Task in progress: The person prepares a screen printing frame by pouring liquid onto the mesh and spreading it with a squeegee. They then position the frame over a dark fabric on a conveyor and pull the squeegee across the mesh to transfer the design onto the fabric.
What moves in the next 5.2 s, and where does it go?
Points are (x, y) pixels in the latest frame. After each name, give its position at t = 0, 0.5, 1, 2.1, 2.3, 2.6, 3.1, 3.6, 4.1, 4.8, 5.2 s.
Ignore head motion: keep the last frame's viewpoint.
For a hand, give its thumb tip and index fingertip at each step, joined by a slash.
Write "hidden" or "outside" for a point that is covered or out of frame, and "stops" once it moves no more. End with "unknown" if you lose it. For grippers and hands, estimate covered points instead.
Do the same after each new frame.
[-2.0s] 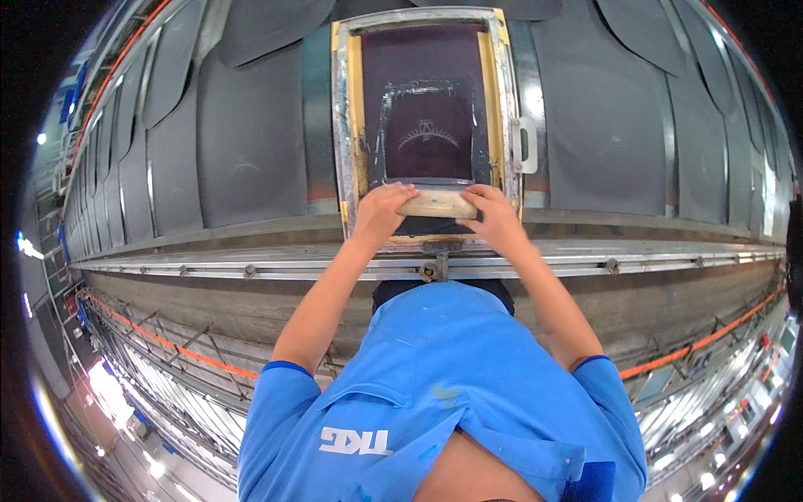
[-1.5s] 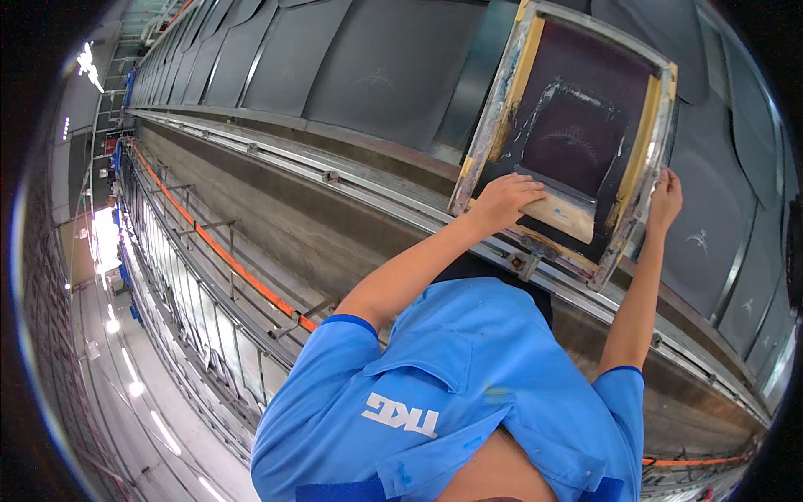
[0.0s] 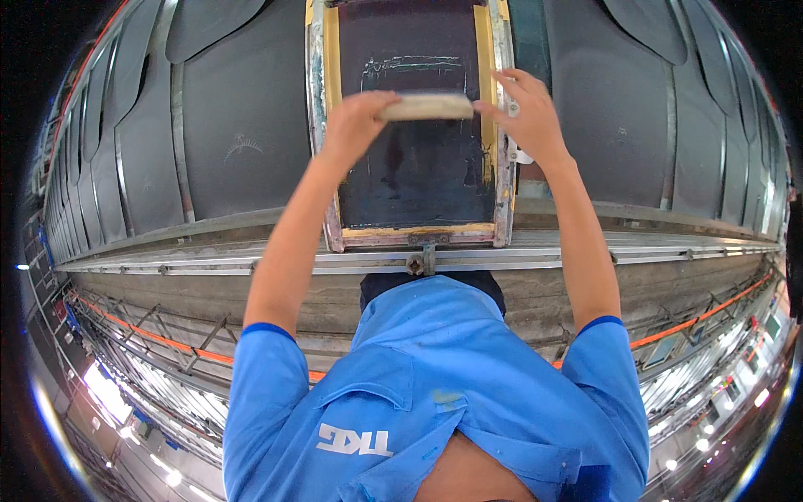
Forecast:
wooden squeegee: (425, 108) (422, 166) (424, 82) (424, 174) (418, 188) (421, 192) (301, 201) (270, 240) (255, 122) (253, 145) (262, 170)
metal screen printing frame: (413, 107) (413, 107) (413, 107) (413, 107) (413, 107) (411, 108) (283, 118) (267, 131) (248, 135) stops
left hand: (381, 118)/(399, 94) (382, 174)/(399, 154) (382, 88)/(397, 68) (386, 176)/(398, 159) (384, 198)/(396, 180) (387, 203)/(399, 182) (278, 217)/(279, 196) (251, 253)/(252, 233) (229, 139)/(235, 116) (230, 159)/(234, 139) (239, 179)/(243, 163)
right hand: (491, 95)/(499, 76) (458, 184)/(453, 158) (459, 93)/(454, 73) (456, 188)/(454, 166) (488, 159)/(500, 137) (522, 84)/(524, 80) (383, 85)/(391, 82) (345, 101)/(352, 98) (256, 129)/(268, 97) (281, 151)/(270, 133) (290, 179)/(280, 158)

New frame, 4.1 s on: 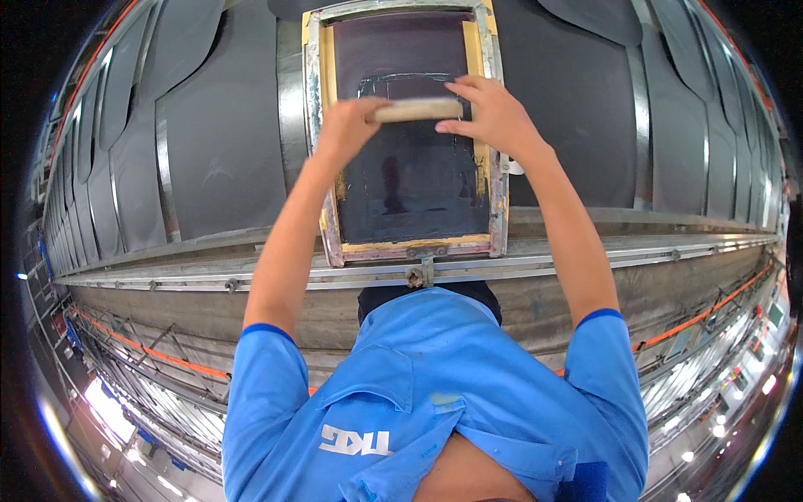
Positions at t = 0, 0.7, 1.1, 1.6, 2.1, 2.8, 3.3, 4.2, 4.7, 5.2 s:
wooden squeegee: (417, 110) (418, 135) (418, 166) (414, 88) (419, 139) (417, 204) (272, 223) (254, 228) (244, 164) (234, 141)
metal screen printing frame: (406, 123) (406, 123) (406, 123) (406, 123) (406, 123) (407, 124) (244, 154) (237, 157) (219, 164) (219, 164)
left hand: (375, 123)/(389, 98) (374, 146)/(389, 124) (378, 173)/(390, 154) (377, 96)/(387, 75) (378, 147)/(391, 129) (386, 215)/(395, 193) (254, 243)/(251, 222) (234, 241)/(236, 223) (224, 173)/(228, 156) (215, 156)/(217, 139)
right hand: (446, 117)/(454, 88) (454, 148)/(445, 126) (453, 180)/(447, 155) (450, 98)/(445, 78) (452, 154)/(448, 133) (512, 94)/(516, 91) (331, 115)/(337, 110) (311, 133)/(324, 123) (270, 170)/(259, 151) (260, 144)/(253, 126)

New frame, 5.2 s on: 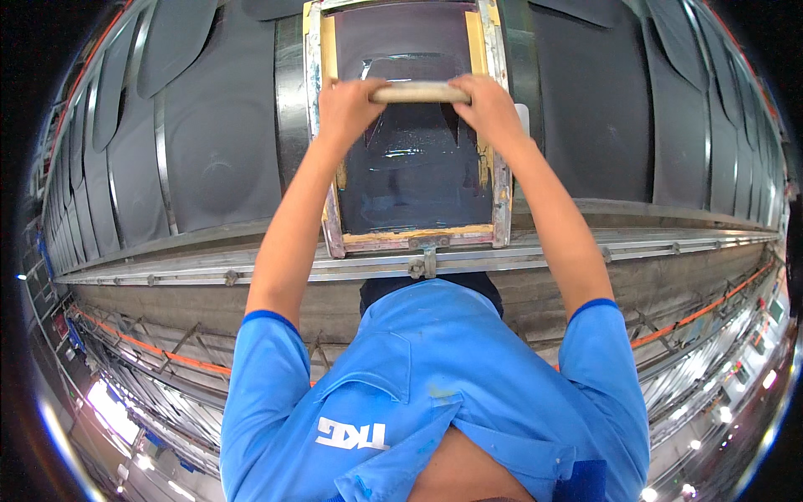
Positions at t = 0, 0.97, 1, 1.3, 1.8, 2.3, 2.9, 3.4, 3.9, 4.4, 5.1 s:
wooden squeegee: (419, 93) (422, 78) (420, 86) (424, 180) (422, 191) (292, 207) (247, 242) (234, 161) (240, 201) (234, 124) (225, 121)
metal screen printing frame: (409, 113) (409, 113) (409, 113) (409, 113) (410, 116) (271, 130) (241, 146) (223, 155) stops
left hand: (380, 105)/(389, 84) (380, 89)/(386, 72) (379, 93)/(386, 77) (387, 187)/(396, 171) (384, 203)/(395, 182) (269, 228)/(267, 206) (230, 258)/(228, 238) (213, 175)/(215, 157) (223, 211)/(224, 196) (212, 137)/(216, 121) (208, 136)/(211, 121)
right hand: (457, 105)/(452, 83) (454, 89)/(451, 74) (454, 93)/(451, 78) (461, 198)/(457, 173) (514, 94)/(516, 89) (365, 92)/(370, 87) (307, 115)/(315, 111) (251, 137)/(259, 113) (267, 214)/(258, 193) (257, 124)/(255, 110) (252, 122)/(250, 107)

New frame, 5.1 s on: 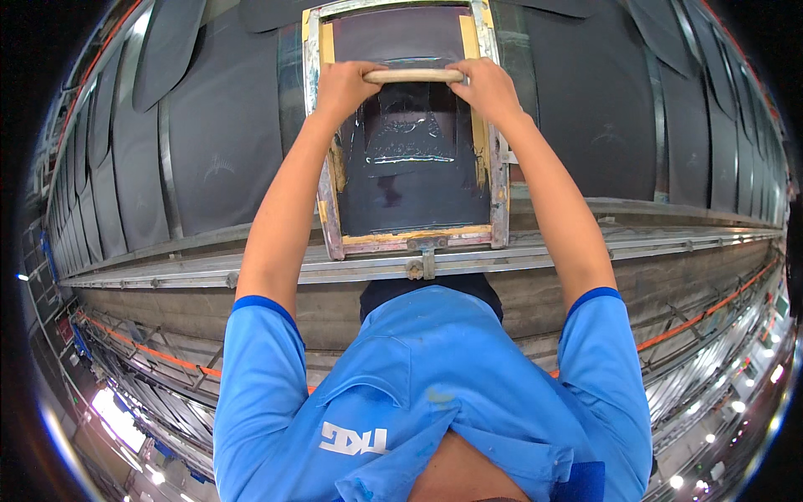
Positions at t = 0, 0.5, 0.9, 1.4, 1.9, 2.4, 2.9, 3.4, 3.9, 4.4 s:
wooden squeegee: (413, 77) (419, 191) (420, 190) (315, 204) (251, 216) (252, 219) (239, 153) (227, 127) (242, 207) (240, 143)
metal screen printing frame: (406, 120) (406, 120) (409, 112) (296, 119) (247, 142) (247, 147) (239, 148) stops
left hand: (379, 87)/(387, 71) (387, 199)/(391, 183) (386, 204)/(395, 180) (290, 226)/(289, 201) (236, 235)/(234, 214) (232, 232)/(233, 213) (219, 167)/(222, 149) (209, 141)/(212, 123) (226, 215)/(227, 198) (221, 154)/(224, 139)
right hand: (456, 88)/(452, 71) (453, 206)/(454, 179) (510, 92)/(512, 90) (394, 79)/(397, 75) (310, 115)/(317, 111) (306, 118)/(319, 111) (265, 159)/(257, 141) (255, 129)/(245, 113) (270, 215)/(259, 195) (265, 146)/(260, 130)

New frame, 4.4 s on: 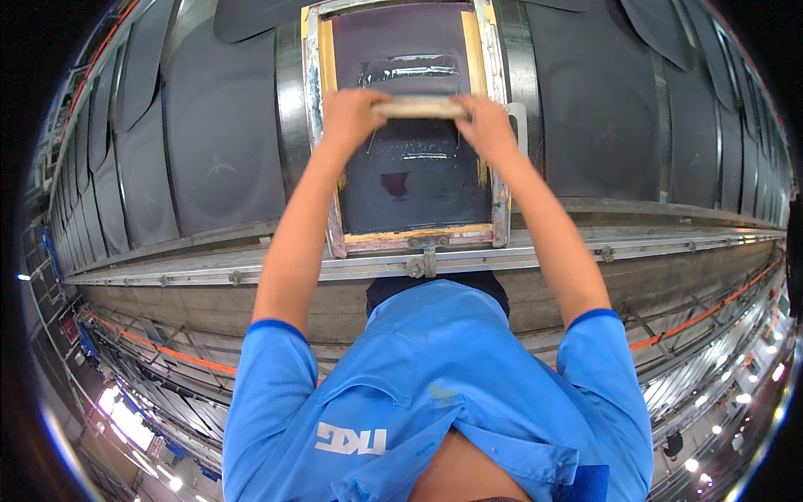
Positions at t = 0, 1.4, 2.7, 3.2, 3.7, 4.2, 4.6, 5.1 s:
wooden squeegee: (419, 108) (301, 214) (226, 141) (239, 207) (236, 168) (225, 134) (242, 205) (225, 127)
metal screen printing frame: (408, 115) (273, 123) (228, 154) (228, 154) (228, 154) (228, 154) (228, 154) (246, 142)
left hand: (381, 117)/(389, 98) (274, 234)/(275, 209) (205, 157)/(209, 140) (220, 218)/(223, 201) (217, 178)/(218, 163) (206, 147)/(209, 134) (224, 214)/(226, 200) (208, 147)/(209, 130)
right hand: (458, 118)/(454, 99) (362, 76)/(367, 72) (234, 144)/(241, 122) (264, 217)/(252, 196) (263, 175)/(254, 156) (251, 136)/(243, 118) (266, 217)/(256, 196) (303, 116)/(310, 107)

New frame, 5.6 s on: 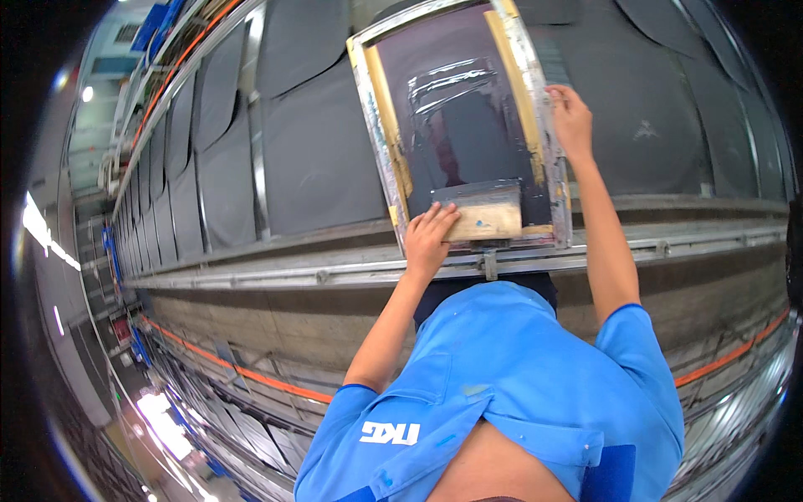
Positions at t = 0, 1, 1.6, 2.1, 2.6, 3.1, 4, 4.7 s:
wooden squeegee: (479, 218) (327, 204) (350, 212) (345, 134) (341, 151) (357, 205) (358, 211) (357, 212)
metal screen printing frame: (462, 125) (342, 151) (347, 159) (341, 151) (341, 151) (341, 151) (341, 151) (358, 146)
left hand: (443, 235)/(457, 211) (329, 229)/(323, 218) (327, 222)/(341, 210) (321, 147)/(328, 129) (319, 166)/(326, 144) (335, 214)/(336, 197) (335, 219)/(337, 205) (336, 230)/(339, 207)
right hand: (553, 92)/(549, 91) (420, 112)/(423, 109) (420, 119)/(427, 117) (374, 135)/(368, 117) (369, 152)/(361, 136) (388, 218)/(376, 194) (387, 221)/(386, 194) (425, 99)/(430, 97)

